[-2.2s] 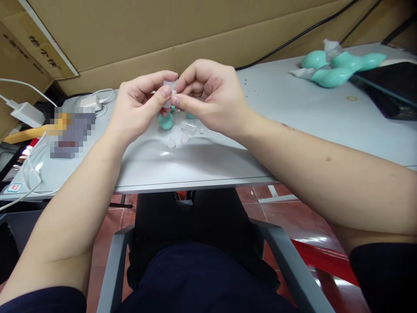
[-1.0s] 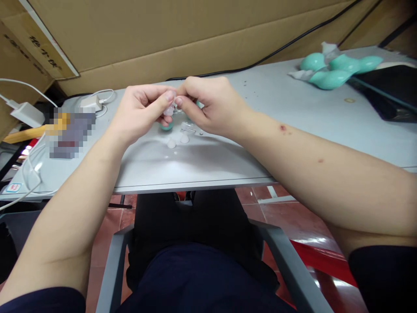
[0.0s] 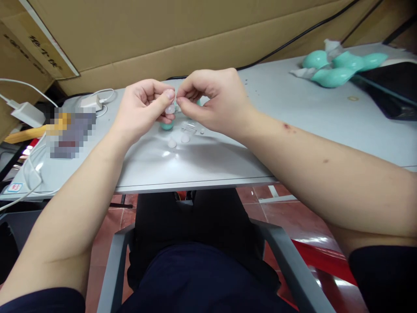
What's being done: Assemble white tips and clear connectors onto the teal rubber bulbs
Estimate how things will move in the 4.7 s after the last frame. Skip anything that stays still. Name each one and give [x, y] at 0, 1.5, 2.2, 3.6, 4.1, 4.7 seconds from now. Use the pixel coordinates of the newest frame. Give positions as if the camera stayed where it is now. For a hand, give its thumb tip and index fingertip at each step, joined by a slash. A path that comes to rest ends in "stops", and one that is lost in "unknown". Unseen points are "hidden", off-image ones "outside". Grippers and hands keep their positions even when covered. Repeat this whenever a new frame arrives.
clear plastic connector: [171, 106] [171, 107] [172, 110] [171, 107] [165, 105] [157, 125]
tiny clear valve piece: hidden hidden hidden hidden [181, 106] [173, 125]
left hand: [182, 87]/[170, 96] [185, 89]/[168, 97] [185, 94]/[171, 105] [190, 94]/[173, 99] [184, 109]/[170, 105] [165, 136]/[158, 129]
right hand: [172, 100]/[183, 107] [174, 101]/[184, 105] [177, 106]/[184, 105] [163, 100]/[180, 105] [169, 106]/[184, 107] [181, 125]/[177, 130]

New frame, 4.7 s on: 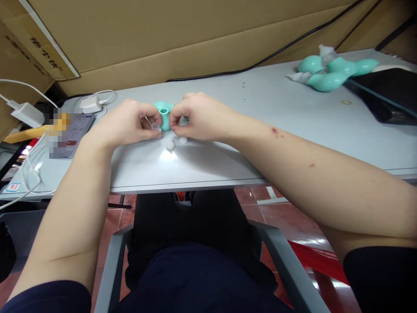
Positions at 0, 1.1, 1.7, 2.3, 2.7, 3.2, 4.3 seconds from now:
tiny clear valve piece: [171, 127] [171, 122] [167, 97] [171, 104] [172, 101] [170, 96] [169, 94]
left hand: [163, 138]/[157, 131] [181, 126]/[165, 117] [177, 100]/[169, 95] [174, 103]/[168, 97] [173, 99]/[165, 98] [171, 91]/[163, 97] [173, 89]/[158, 95]
right hand: [179, 127]/[176, 132] [172, 122]/[178, 128] [157, 111]/[169, 103] [158, 105]/[165, 106] [160, 97]/[165, 101] [155, 100]/[169, 104] [162, 95]/[172, 100]

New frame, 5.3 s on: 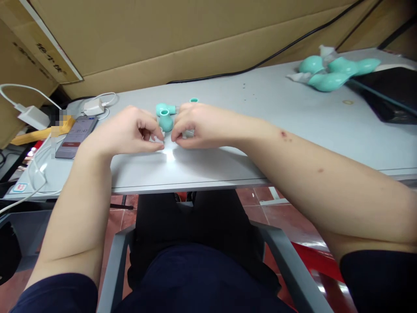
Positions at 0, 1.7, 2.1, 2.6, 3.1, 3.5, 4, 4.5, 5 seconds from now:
teal rubber bulb: [162, 109] [163, 107] [152, 85] [145, 100] [140, 101] [146, 109] [148, 108] [143, 105] [137, 116]
clear plastic connector: hidden hidden [170, 78] [165, 90] [157, 92] [161, 100] [163, 103] [160, 98] [162, 98]
white cone tip: hidden hidden hidden [177, 86] [169, 85] [173, 94] [172, 96] [169, 99] [177, 85]
left hand: [163, 146]/[160, 147] [150, 89]/[148, 103] [149, 78]/[142, 83] [168, 102]/[154, 95] [164, 100]/[149, 96] [169, 107]/[159, 112] [169, 102]/[157, 112] [164, 100]/[155, 109] [149, 118]/[142, 110]
right hand: [179, 137]/[178, 147] [171, 118]/[177, 108] [160, 90]/[159, 86] [153, 106]/[163, 89] [150, 106]/[162, 86] [144, 107]/[163, 101] [145, 93]/[168, 99] [147, 84]/[167, 90] [138, 90]/[165, 92]

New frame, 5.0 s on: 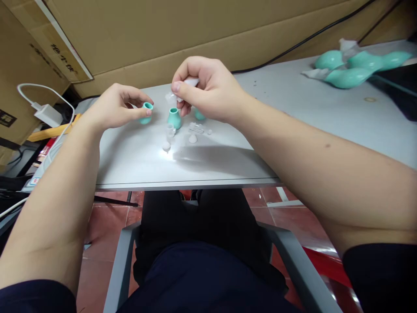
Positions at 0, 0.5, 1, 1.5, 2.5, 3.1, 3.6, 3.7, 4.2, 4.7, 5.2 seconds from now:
teal rubber bulb: [146, 114] [142, 121] [142, 128] stops
clear plastic connector: [173, 96] [170, 104] [142, 101] [141, 105] [138, 99] [145, 109] stops
white cone tip: [190, 83] [181, 95] [150, 91] [152, 102] [146, 143] [147, 147] stops
left hand: [158, 117]/[151, 109] [146, 121]/[150, 108] [158, 108]/[150, 103] [158, 109]/[151, 105] [143, 102]/[131, 98] [142, 111]/[141, 101] [142, 105]/[142, 103] [142, 105]/[143, 103] [140, 109]/[142, 102] [143, 98]/[142, 101] [144, 100]/[139, 99]
right hand: [151, 88]/[176, 90] [150, 105]/[173, 97] [135, 94]/[148, 90] [146, 108]/[156, 100] [140, 146]/[146, 145] [128, 112]/[140, 110] [147, 103]/[150, 110] [147, 101]/[149, 110] [140, 105]/[150, 111] [123, 109]/[127, 97] [150, 99]/[153, 107]

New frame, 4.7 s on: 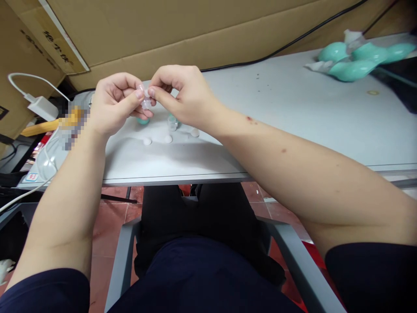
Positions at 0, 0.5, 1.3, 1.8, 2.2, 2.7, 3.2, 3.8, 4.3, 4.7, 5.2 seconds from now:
left hand: [143, 89]/[142, 92] [144, 90]/[139, 90] [146, 96]/[142, 97] [146, 94]/[143, 97] [148, 95]/[141, 97] [145, 93]/[136, 95] [144, 92]/[135, 92] [150, 96]/[143, 98] [153, 99]/[148, 101] [150, 97]/[142, 99] [151, 103]/[144, 101]
right hand: [123, 99]/[126, 86] [151, 89]/[154, 98] [141, 94]/[153, 97] [129, 95]/[150, 94] [131, 96]/[148, 95] [142, 89]/[147, 97] [146, 88]/[154, 94] [153, 100]/[157, 99] [152, 103]/[159, 100] [147, 97]/[155, 98] [145, 101]/[155, 102]

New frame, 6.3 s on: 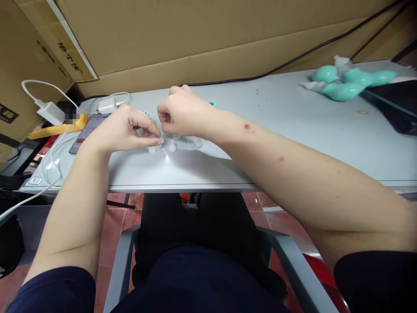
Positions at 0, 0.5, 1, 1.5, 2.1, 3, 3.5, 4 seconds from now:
white cone tip: [198, 143] [198, 143] [198, 143] [198, 143] [199, 142] [197, 124] [203, 122] [192, 107]
clear plastic connector: [203, 134] [203, 134] [203, 134] [203, 134] [204, 135] [206, 129] [212, 129] [204, 131]
left hand: [159, 142]/[159, 142] [159, 144]/[161, 147] [162, 144]/[160, 142] [165, 119]/[155, 127] [193, 142]/[194, 138] [200, 123]/[190, 121] [209, 130]/[191, 124] [199, 123]/[194, 104]
right hand: [167, 122]/[166, 127] [164, 129]/[166, 131] [182, 101]/[190, 102] [216, 122]/[217, 122] [219, 138]/[210, 142] [198, 137]/[208, 134] [197, 133]/[211, 117] [198, 130]/[202, 129]

